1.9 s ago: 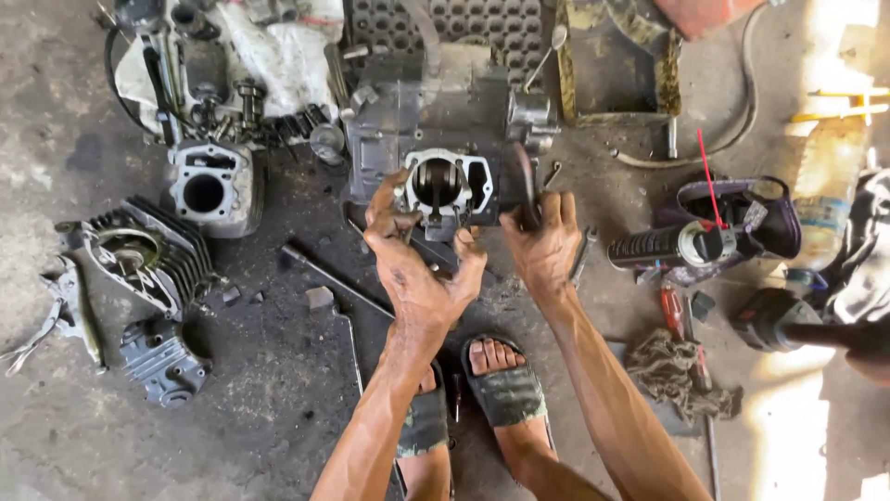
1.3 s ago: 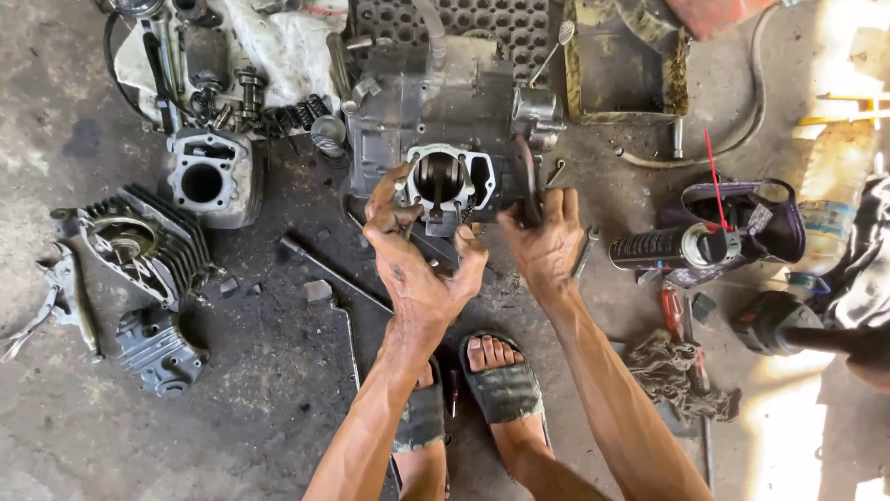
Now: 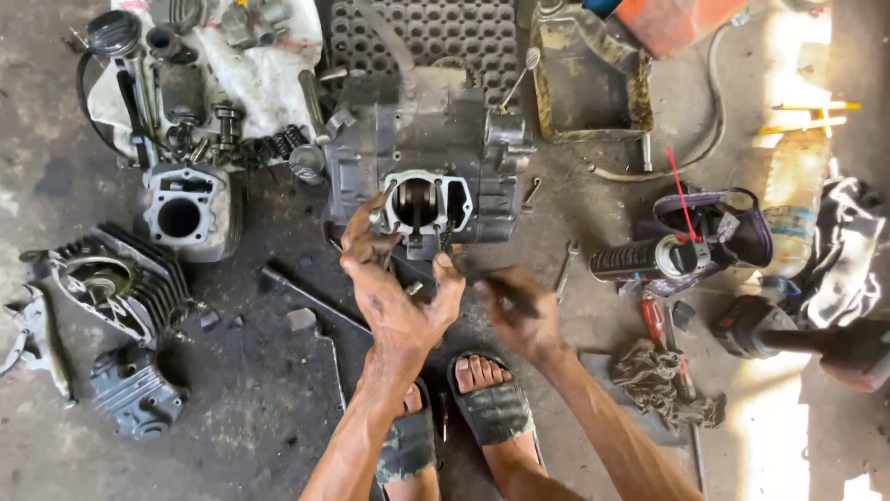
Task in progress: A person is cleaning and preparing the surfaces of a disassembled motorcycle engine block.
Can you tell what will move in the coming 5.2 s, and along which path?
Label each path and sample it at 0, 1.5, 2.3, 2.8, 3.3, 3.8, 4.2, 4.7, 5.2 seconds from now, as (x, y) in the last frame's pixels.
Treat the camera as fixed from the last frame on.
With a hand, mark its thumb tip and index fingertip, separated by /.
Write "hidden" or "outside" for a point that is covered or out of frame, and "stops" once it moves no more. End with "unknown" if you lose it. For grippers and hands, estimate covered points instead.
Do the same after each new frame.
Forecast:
grey motorcycle engine crankcase with studs: (417, 161) (413, 164) (416, 159) (402, 161) (418, 164) (438, 169) (443, 157) (438, 156) (435, 161)
flat dark hand brush: (512, 296) (532, 196) (518, 194) (522, 177) (476, 302) (491, 305) (490, 298) (512, 281) (575, 201)
right hand: (482, 287)/(483, 289) (508, 206)/(520, 206) (489, 219)/(499, 207) (486, 183)/(492, 176) (456, 292)/(457, 282) (474, 286)/(474, 279) (479, 282)/(470, 270) (493, 264)/(485, 255) (559, 209)/(551, 188)

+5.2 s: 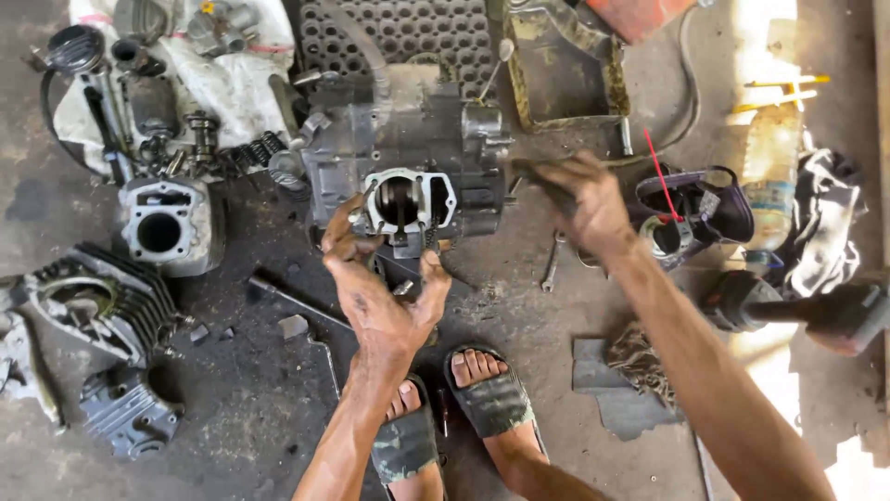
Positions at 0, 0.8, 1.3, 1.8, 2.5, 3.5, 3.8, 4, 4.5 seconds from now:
grey motorcycle engine crankcase with studs: (406, 159) (389, 157) (362, 167) (389, 165) (411, 146) (415, 167) (388, 182) (378, 183) (376, 180)
flat dark hand brush: (552, 189) (490, 211) (496, 206) (543, 205) (522, 73) (494, 220) (451, 138) (462, 179) (457, 138)
left hand: (426, 256)/(375, 250) (424, 256)/(373, 244) (419, 251)/(366, 252) (429, 261)/(377, 247) (461, 230)/(360, 195) (201, 69)/(280, 42) (200, 85)/(272, 71) stops
right hand: (536, 199)/(527, 178) (480, 207)/(488, 204) (490, 208)/(491, 195) (532, 202)/(528, 186) (487, 71)/(470, 78) (457, 215)/(445, 204) (427, 156)/(432, 137) (440, 200)/(454, 213) (428, 163)/(432, 155)

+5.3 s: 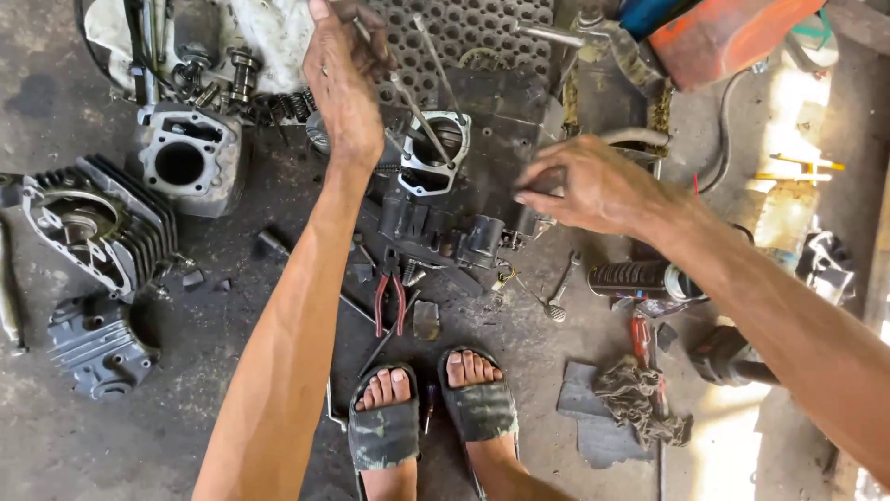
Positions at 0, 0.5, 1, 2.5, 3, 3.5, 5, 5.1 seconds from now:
grey motorcycle engine crankcase with studs: (467, 164) (461, 166) (449, 168) (434, 172) (430, 175) (438, 171) (446, 166) (448, 164)
flat dark hand brush: (545, 182) (546, 131) (486, 166) (500, 134) (495, 143) (524, 134) (472, 71) (499, 60)
left hand: (319, 21)/(381, 30) (320, 24)/(380, 28) (312, 22)/(377, 27) (308, 20)/(377, 24) (299, 22)/(373, 28) (309, 26)/(377, 31) stops
right hand: (523, 200)/(589, 220) (515, 140)/(513, 130) (468, 173)/(458, 163) (465, 145)/(477, 150) (463, 163)/(467, 158) (476, 161)/(475, 168) (465, 82)/(476, 85) (481, 109)/(495, 116)

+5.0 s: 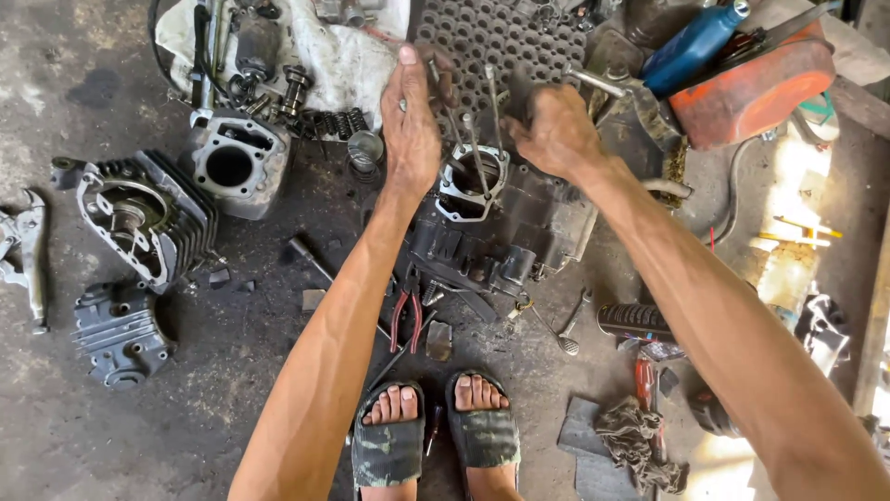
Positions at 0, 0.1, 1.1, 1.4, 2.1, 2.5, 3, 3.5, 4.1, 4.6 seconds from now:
flat dark hand brush: (520, 109) (545, 102) (564, 136) (569, 157) (553, 142) (542, 155) (546, 165) (545, 153) (543, 165) (542, 148)
left hand: (405, 59)/(453, 73) (407, 58)/(453, 70) (408, 59)/(453, 71) (407, 66)/(451, 69) (409, 71)/(449, 75) (409, 72)/(455, 75) (409, 79)/(452, 80) (406, 75)/(446, 77) (416, 82)/(448, 90) (415, 83)/(444, 79)
right hand: (511, 118)/(522, 122) (523, 144)/(535, 152) (545, 172)/(546, 159) (540, 181)/(577, 188) (565, 166)/(586, 175) (537, 192)/(553, 184) (542, 178)/(543, 182) (557, 182)/(553, 178) (531, 191)/(547, 169) (564, 190)/(558, 179)

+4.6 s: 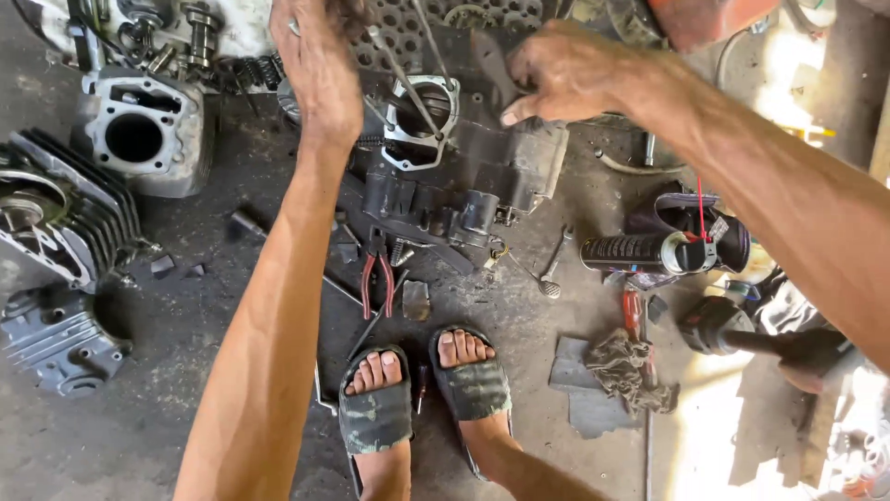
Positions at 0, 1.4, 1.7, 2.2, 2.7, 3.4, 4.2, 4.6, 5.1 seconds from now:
grey motorcycle engine crankcase with studs: (463, 136) (471, 139) (461, 132) (464, 135) (466, 137) (462, 122) (489, 123) stops
flat dark hand brush: (495, 70) (466, 104) (481, 98) (478, 101) (464, 103) (647, 153) (576, 185) (638, 125) (603, 157)
left hand: outside (325, 20)/outside outside (303, 1)/outside outside outside outside stops
right hand: (525, 117)/(518, 106) (484, 144)/(494, 116) (500, 148)/(501, 129) (496, 153)/(513, 139) (485, 153)/(496, 126) (610, 166)/(592, 145) (565, 187)/(565, 191) (588, 140)/(591, 118) (575, 159)/(572, 139)

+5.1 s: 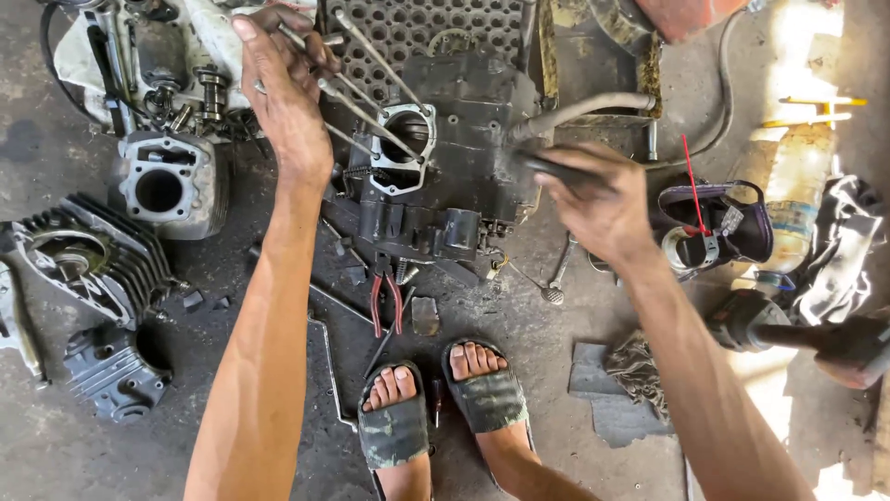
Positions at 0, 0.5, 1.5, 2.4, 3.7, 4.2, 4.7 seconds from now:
grey motorcycle engine crankcase with studs: (445, 153) (433, 156) (451, 153) (443, 160) (468, 155) (447, 162) (429, 165)
flat dark hand brush: (565, 173) (536, 192) (596, 218) (490, 303) (553, 176) (475, 170) (470, 168)
left hand: (243, 35)/(306, 30) (238, 40)/(304, 33) (243, 37)/(303, 31) (254, 48)/(300, 40) (250, 38)/(314, 38) (240, 47)/(307, 40) (249, 57)/(303, 61)
right hand: (537, 177)/(534, 158) (519, 183)/(510, 161) (568, 231)/(551, 225) (531, 315)/(522, 307) (553, 194)/(549, 150) (457, 191)/(459, 185) (452, 191)/(458, 197)

